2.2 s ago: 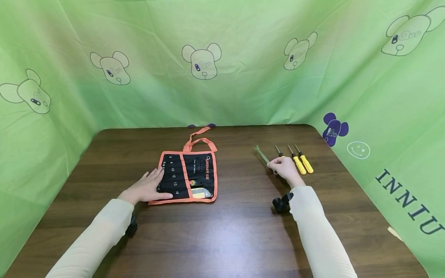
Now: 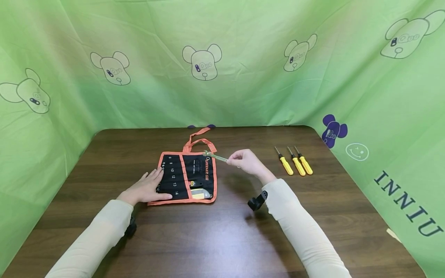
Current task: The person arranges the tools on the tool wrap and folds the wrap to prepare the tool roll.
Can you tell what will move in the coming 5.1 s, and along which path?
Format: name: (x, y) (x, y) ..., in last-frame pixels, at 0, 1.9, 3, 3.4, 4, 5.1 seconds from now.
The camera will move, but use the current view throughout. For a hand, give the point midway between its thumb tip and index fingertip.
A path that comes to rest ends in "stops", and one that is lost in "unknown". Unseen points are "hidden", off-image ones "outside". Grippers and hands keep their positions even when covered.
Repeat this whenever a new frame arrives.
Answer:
metal wrench: (221, 158) (203, 175) (197, 175) (196, 175) (194, 176) (192, 176)
right hand: (240, 163) (223, 175) (215, 175) (215, 176) (211, 177) (205, 174)

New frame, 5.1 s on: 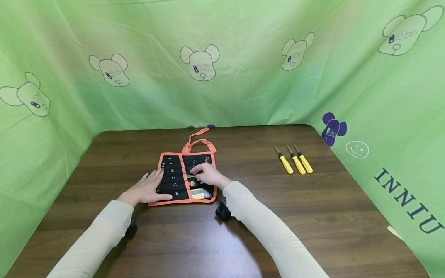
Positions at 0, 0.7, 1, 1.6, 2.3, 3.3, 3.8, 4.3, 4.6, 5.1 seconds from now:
yellow-handled screwdriver: (284, 161) (284, 161) (284, 161) (284, 161) (284, 161) (284, 161) (284, 161) (284, 161) (282, 159) (277, 149)
right hand: (205, 174) (213, 155) (222, 145) (248, 135) (284, 136) (296, 156) (296, 162) (296, 164) (297, 163) (293, 153)

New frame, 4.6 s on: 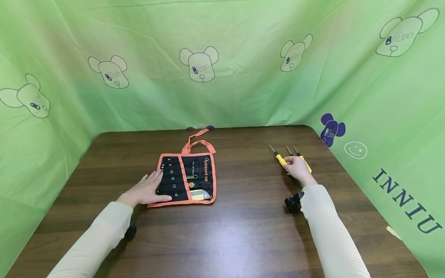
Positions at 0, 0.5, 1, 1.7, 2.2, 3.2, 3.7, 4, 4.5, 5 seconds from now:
yellow-handled screwdriver: (281, 160) (276, 150) (267, 138) (245, 131) (225, 138) (208, 158) (206, 165) (206, 168) (204, 170) (199, 169)
right hand: (296, 163) (292, 153) (284, 142) (262, 134) (243, 140) (227, 159) (224, 166) (225, 169) (222, 171) (218, 167)

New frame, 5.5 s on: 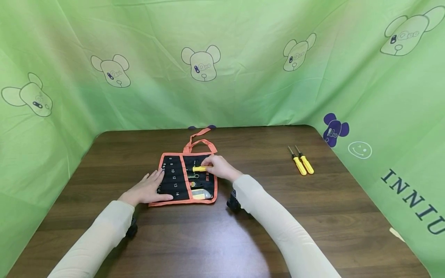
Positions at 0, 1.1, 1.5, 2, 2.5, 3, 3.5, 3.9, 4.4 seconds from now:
right hand: (216, 168) (213, 167) (211, 167) (208, 167) (210, 161) (223, 145) (238, 134) (257, 126) (283, 123)

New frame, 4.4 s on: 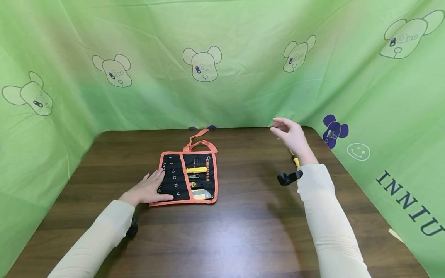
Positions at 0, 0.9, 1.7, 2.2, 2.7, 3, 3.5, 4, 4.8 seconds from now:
yellow-handled screwdriver: (296, 161) (296, 161) (297, 163) (296, 162) (293, 162) (290, 160) (285, 148) (274, 136) (249, 123)
right hand: (283, 123) (312, 149) (311, 162) (308, 165) (307, 165) (307, 164) (303, 153) (292, 139) (267, 126)

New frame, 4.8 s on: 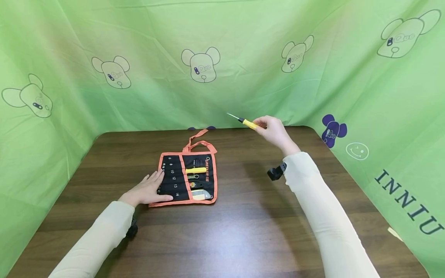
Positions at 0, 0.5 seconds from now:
yellow-handled screwdriver: (248, 124) (229, 129)
right hand: (266, 126) (248, 130)

